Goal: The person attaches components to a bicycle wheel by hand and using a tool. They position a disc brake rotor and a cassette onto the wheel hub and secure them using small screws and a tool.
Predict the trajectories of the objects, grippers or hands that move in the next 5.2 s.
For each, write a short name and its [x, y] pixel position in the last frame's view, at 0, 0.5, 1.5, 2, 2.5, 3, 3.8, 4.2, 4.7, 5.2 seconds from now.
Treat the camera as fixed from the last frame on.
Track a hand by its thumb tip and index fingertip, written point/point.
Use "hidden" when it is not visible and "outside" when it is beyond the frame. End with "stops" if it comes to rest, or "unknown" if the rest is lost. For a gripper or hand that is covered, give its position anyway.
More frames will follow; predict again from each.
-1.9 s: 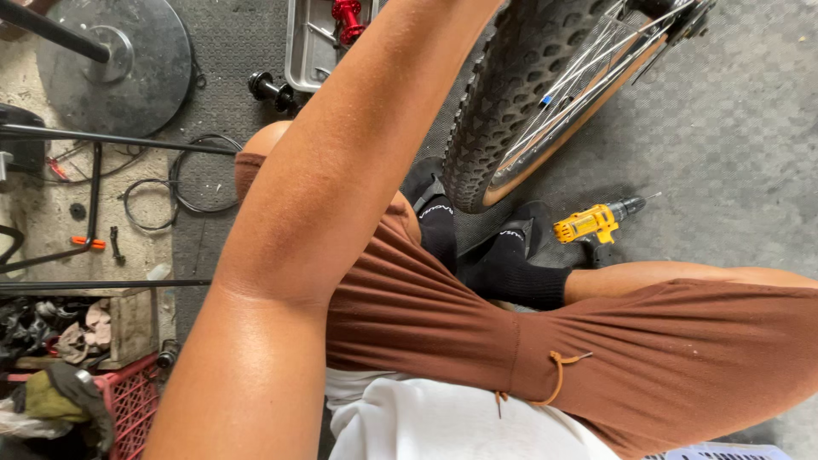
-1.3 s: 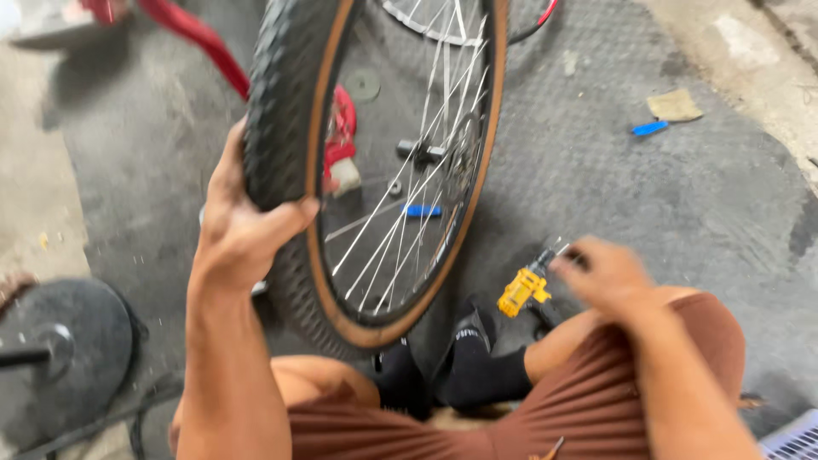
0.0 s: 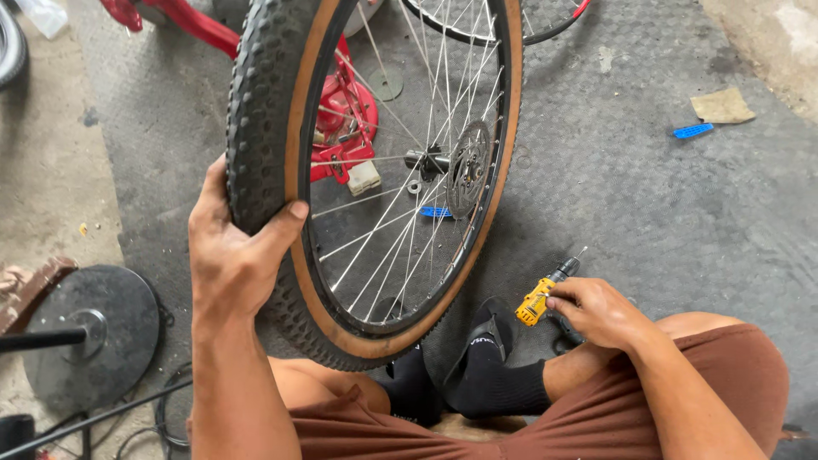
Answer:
bicycle wheel with tan-wall tire and brake rotor: [383, 166] [373, 163] [377, 144] [375, 143] [370, 147] [372, 149] [374, 152] [374, 151] [377, 146] [373, 142]
silver L-shaped hex key: [539, 298] [486, 217] [468, 178] [463, 166] [468, 166] [464, 134] [469, 195] [471, 189] [476, 179] [477, 183]
left hand: [300, 204]/[264, 148] [302, 201]/[262, 142] [306, 199]/[269, 153] [296, 194]/[260, 149] [300, 203]/[267, 160] [308, 197]/[274, 151] [306, 199]/[274, 154] [306, 200]/[272, 151] [315, 199]/[281, 146] [302, 188]/[269, 144]
right hand: [549, 303]/[547, 295] [488, 189]/[487, 204] [465, 172]/[461, 185] [467, 162]/[468, 176] [469, 181]/[476, 178] [478, 146]/[477, 140] [473, 177]/[478, 176] [471, 182]/[470, 182] [474, 182]/[469, 188] [479, 185]/[470, 196]

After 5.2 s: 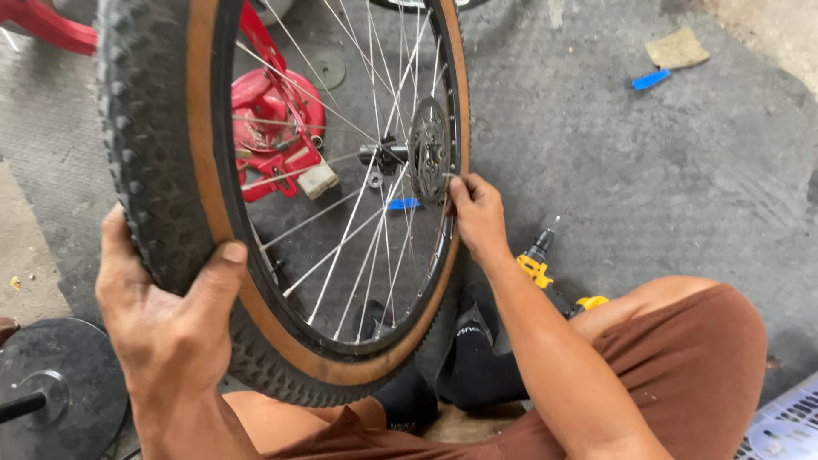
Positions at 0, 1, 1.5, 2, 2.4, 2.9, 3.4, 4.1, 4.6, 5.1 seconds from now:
bicycle wheel with tan-wall tire and brake rotor: [313, 172] [316, 175] [311, 154] [320, 156] [331, 147] [339, 142] [330, 147] [332, 142] [325, 146] [325, 146]
silver L-shaped hex key: [450, 178] [450, 175] [454, 166] [452, 186] [450, 173] [449, 172] [451, 175] [437, 192] [439, 167] [440, 167]
left hand: [233, 248]/[180, 201] [240, 249]/[187, 198] [228, 232]/[178, 182] [228, 229]/[183, 186] [236, 235]/[192, 191] [241, 225]/[191, 182] [224, 231]/[173, 185] [227, 247]/[218, 212] [221, 245]/[173, 188] [214, 250]/[192, 180]
right hand: [452, 180]/[445, 193] [444, 169]/[444, 186] [453, 175]/[458, 164] [458, 188]/[456, 198] [446, 177]/[448, 178] [445, 170]/[442, 184] [452, 173]/[444, 187] [439, 163]/[430, 180] [439, 166]/[445, 170] [458, 155]/[453, 149]

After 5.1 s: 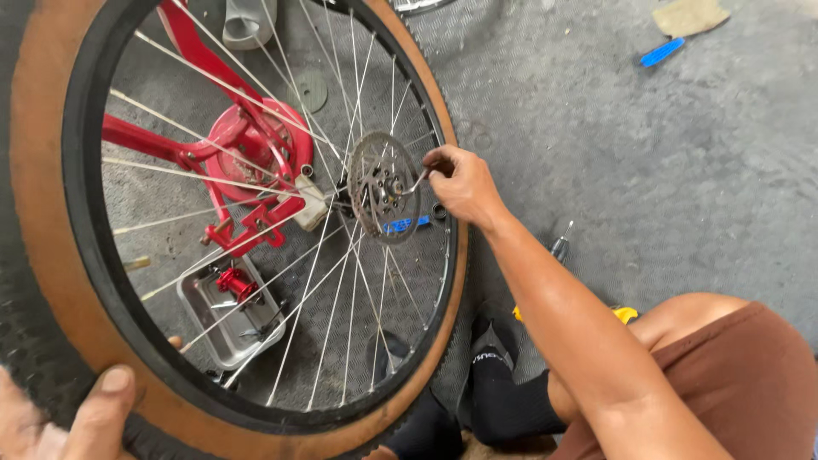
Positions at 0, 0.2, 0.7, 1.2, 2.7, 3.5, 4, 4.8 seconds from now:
silver L-shaped hex key: [415, 183] [417, 193] [420, 219] [412, 186] [403, 179] [416, 178] [413, 178] [408, 178]
left hand: [119, 376]/[75, 302] [117, 373]/[59, 299] [118, 361]/[66, 299] [117, 358]/[76, 295] [108, 371]/[87, 317] [125, 376]/[87, 323] [119, 369]/[85, 342] [118, 362]/[71, 314]
right hand: [434, 166]/[428, 160] [394, 195]/[393, 195] [411, 201]/[410, 198] [412, 190]/[411, 208] [402, 184]/[412, 192] [416, 187]/[421, 176] [396, 208]/[398, 212] [406, 182]/[406, 188]

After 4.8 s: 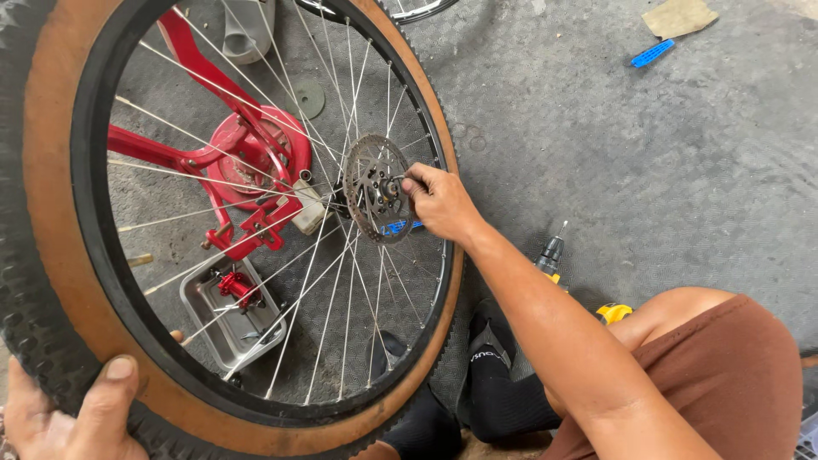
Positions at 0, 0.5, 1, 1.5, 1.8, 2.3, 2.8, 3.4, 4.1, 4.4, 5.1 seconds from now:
bicycle wheel with tan-wall tire and brake rotor: [253, 211] [254, 213] [249, 213] [252, 217] [255, 217] [255, 225] [260, 231] [175, 296] [204, 269] stops
silver L-shaped hex key: [404, 179] [410, 189] [413, 200] [410, 206] [410, 209] [413, 209] [431, 170] [441, 173] [453, 176] [450, 176] [443, 177]
left hand: [121, 355]/[76, 309] [124, 361]/[75, 314] [122, 373]/[69, 309] [130, 373]/[82, 319] [137, 372]/[61, 321] [155, 378]/[89, 325] [192, 383]/[101, 339] [191, 414]/[93, 342] [204, 406]/[98, 336] [199, 411]/[86, 334] [184, 411]/[92, 344]
right hand: [402, 183]/[402, 189] [406, 186]/[400, 194] [409, 178]/[405, 183] [397, 181]/[398, 190] [398, 179]/[402, 189] [402, 177]/[408, 188] [430, 161]/[435, 172] [428, 158]/[440, 174] [456, 183]/[452, 173] [435, 189]/[444, 187] [456, 126]/[450, 123]

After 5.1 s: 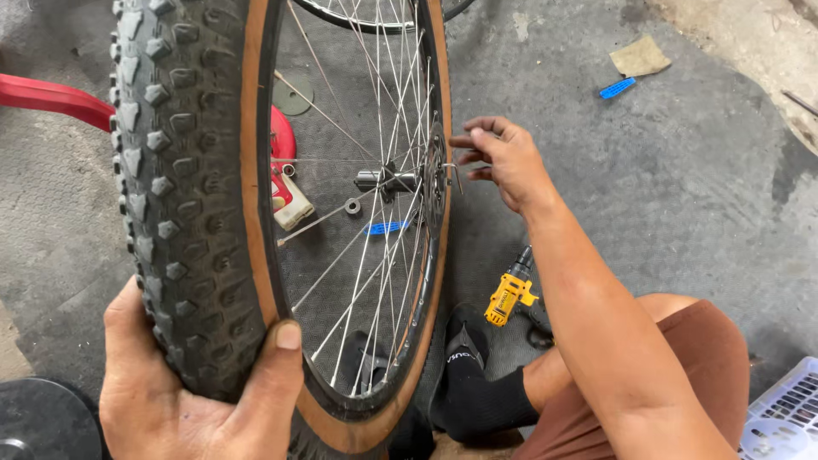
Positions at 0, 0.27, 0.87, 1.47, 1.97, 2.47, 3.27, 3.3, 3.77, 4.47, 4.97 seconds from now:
bicycle wheel with tan-wall tire and brake rotor: [307, 204] [307, 208] [310, 212] [306, 212] [302, 216] [299, 220] [285, 240] [285, 245] [273, 266] [285, 250] [300, 242]
silver L-shaped hex key: [458, 175] [456, 179] [455, 205] [457, 185] [456, 206] [452, 206] hidden hidden hidden [451, 136] [457, 140]
left hand: [276, 334]/[190, 262] [276, 333]/[191, 263] [279, 333]/[194, 261] [283, 319]/[204, 253] [277, 324]/[197, 262] [284, 328]/[199, 260] [289, 331]/[185, 256] [286, 332]/[183, 256] [273, 342]/[169, 275] [266, 337]/[174, 270] [275, 338]/[190, 273]
right hand: [476, 131]/[468, 129] [469, 157]/[466, 162] [453, 183]/[454, 180] [453, 183]/[451, 183] [454, 185]/[449, 189] [452, 183]/[449, 190] [454, 158]/[452, 183] [452, 157]/[453, 183] [446, 172]/[456, 191] [464, 131]/[461, 113] [485, 124]/[477, 142]

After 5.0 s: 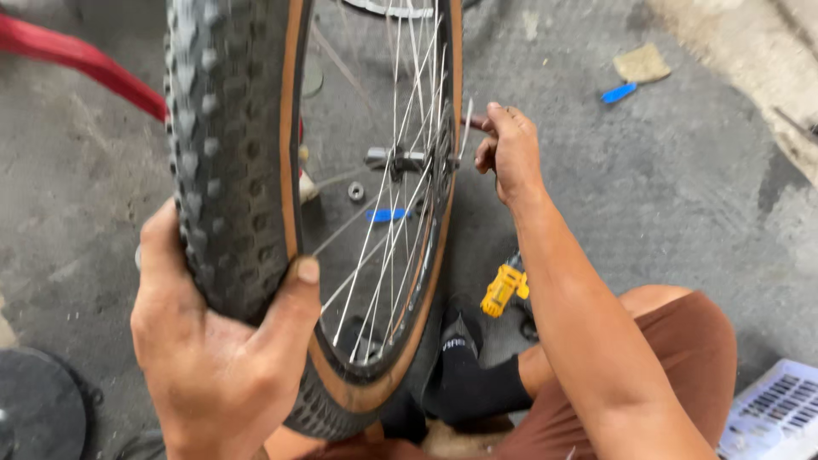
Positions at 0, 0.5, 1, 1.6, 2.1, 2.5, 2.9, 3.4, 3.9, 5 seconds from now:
bicycle wheel with tan-wall tire and brake rotor: [330, 185] [336, 212] [340, 303] [335, 294] [344, 278] [334, 272] [317, 287] [309, 273] [313, 275] [309, 269]
silver L-shaped hex key: [467, 129] [445, 176] [396, 215] [440, 241] [430, 241] [422, 240] [397, 232] [362, 221] [393, 257] [394, 228]
left hand: [303, 270]/[233, 203] [338, 335]/[255, 289] [382, 424]/[296, 378] [305, 412]/[211, 376] [249, 369]/[165, 334] [227, 366]/[171, 328] [321, 240]/[316, 225] [344, 220]/[339, 203] [393, 276]/[383, 275] [379, 242]/[384, 234]
right hand: [494, 115]/[485, 133] [478, 177]/[473, 209] [403, 194]/[408, 187] [447, 239]/[443, 253] [379, 224]/[371, 212] [428, 243]/[434, 247] [402, 276]/[387, 273] [393, 241]/[387, 232] [389, 241]/[394, 253] [400, 238]/[393, 242]

